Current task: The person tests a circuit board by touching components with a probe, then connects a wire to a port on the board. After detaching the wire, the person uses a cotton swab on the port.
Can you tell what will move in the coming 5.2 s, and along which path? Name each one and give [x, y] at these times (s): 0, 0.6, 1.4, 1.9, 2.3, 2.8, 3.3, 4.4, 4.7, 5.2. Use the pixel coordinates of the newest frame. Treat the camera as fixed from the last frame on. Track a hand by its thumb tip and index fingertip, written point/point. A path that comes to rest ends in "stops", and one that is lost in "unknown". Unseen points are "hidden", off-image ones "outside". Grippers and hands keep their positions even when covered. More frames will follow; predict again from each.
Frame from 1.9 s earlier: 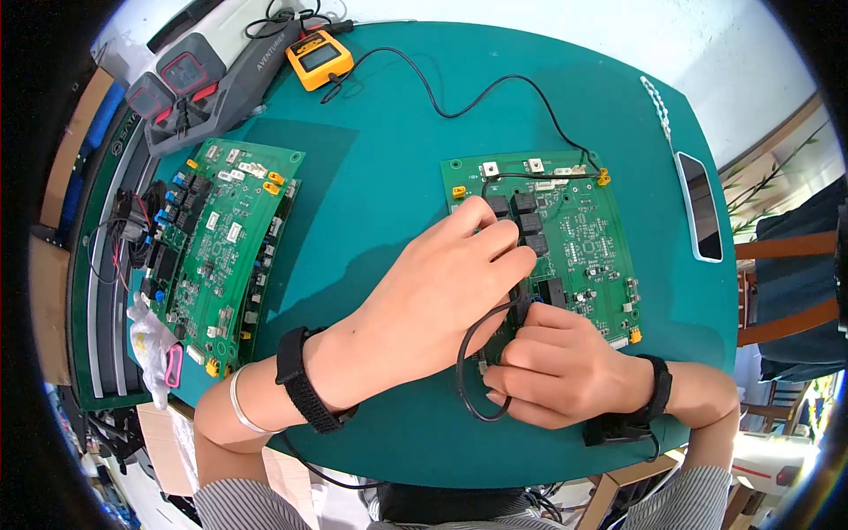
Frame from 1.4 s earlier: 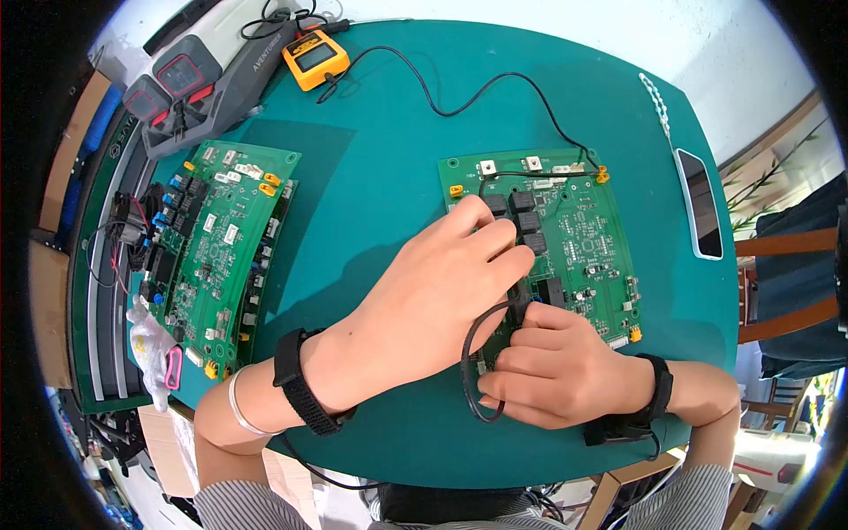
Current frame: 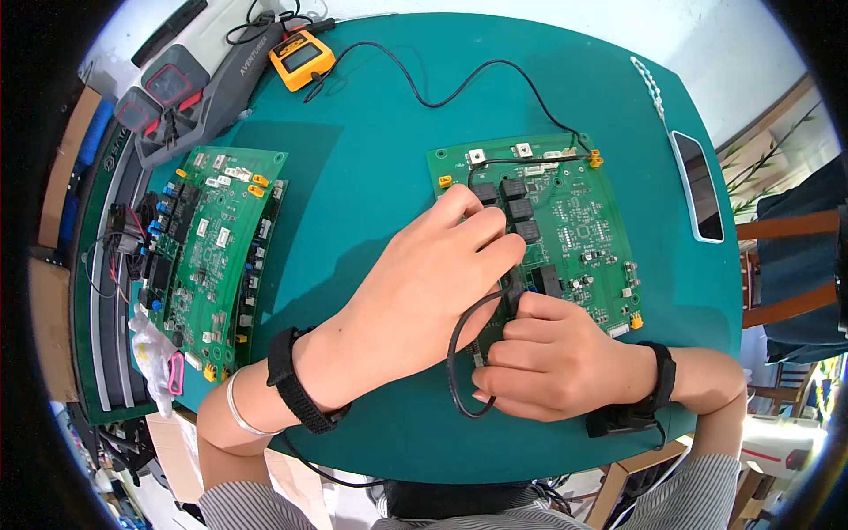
right hand: [482, 388]/[498, 382] [480, 387]/[488, 379] [482, 389]/[490, 374] [484, 385]/[492, 375] [485, 388]/[489, 377] [490, 388]/[491, 379] [526, 380]/[523, 366] stops

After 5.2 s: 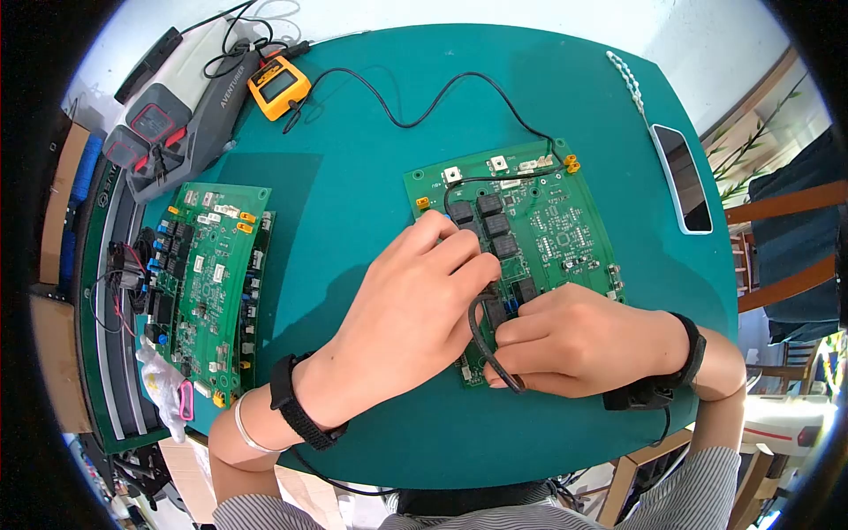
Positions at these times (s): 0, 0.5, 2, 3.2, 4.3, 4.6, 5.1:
green circuit board: [519, 246] [519, 247] [521, 252] [502, 260] [493, 264] stops
black probe with cable: [486, 306] [487, 305] [609, 286] [550, 236] [533, 246] [529, 240] [530, 234]
left hand: [451, 305]/[487, 276] [451, 308]/[486, 277] [455, 277]/[501, 158] [497, 359]/[515, 295] [503, 357]/[503, 287] stops
right hand: [508, 386]/[504, 375] [506, 387]/[502, 375] [529, 384]/[501, 384] [541, 296]/[543, 281] [540, 305]/[526, 295] stops

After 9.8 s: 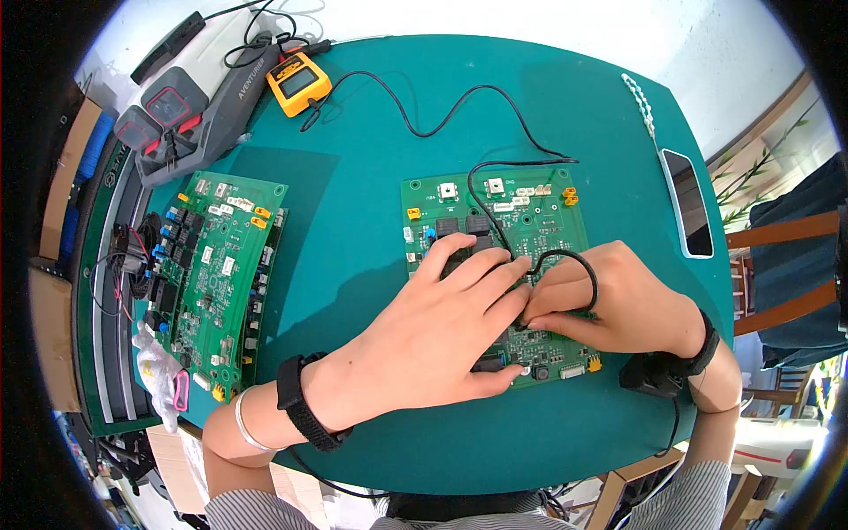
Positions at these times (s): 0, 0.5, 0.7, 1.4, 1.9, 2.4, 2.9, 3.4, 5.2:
right hand: [538, 327]/[538, 318] [534, 324]/[538, 315] [533, 324]/[538, 314] [532, 324]/[537, 308] [529, 324]/[534, 305] stops

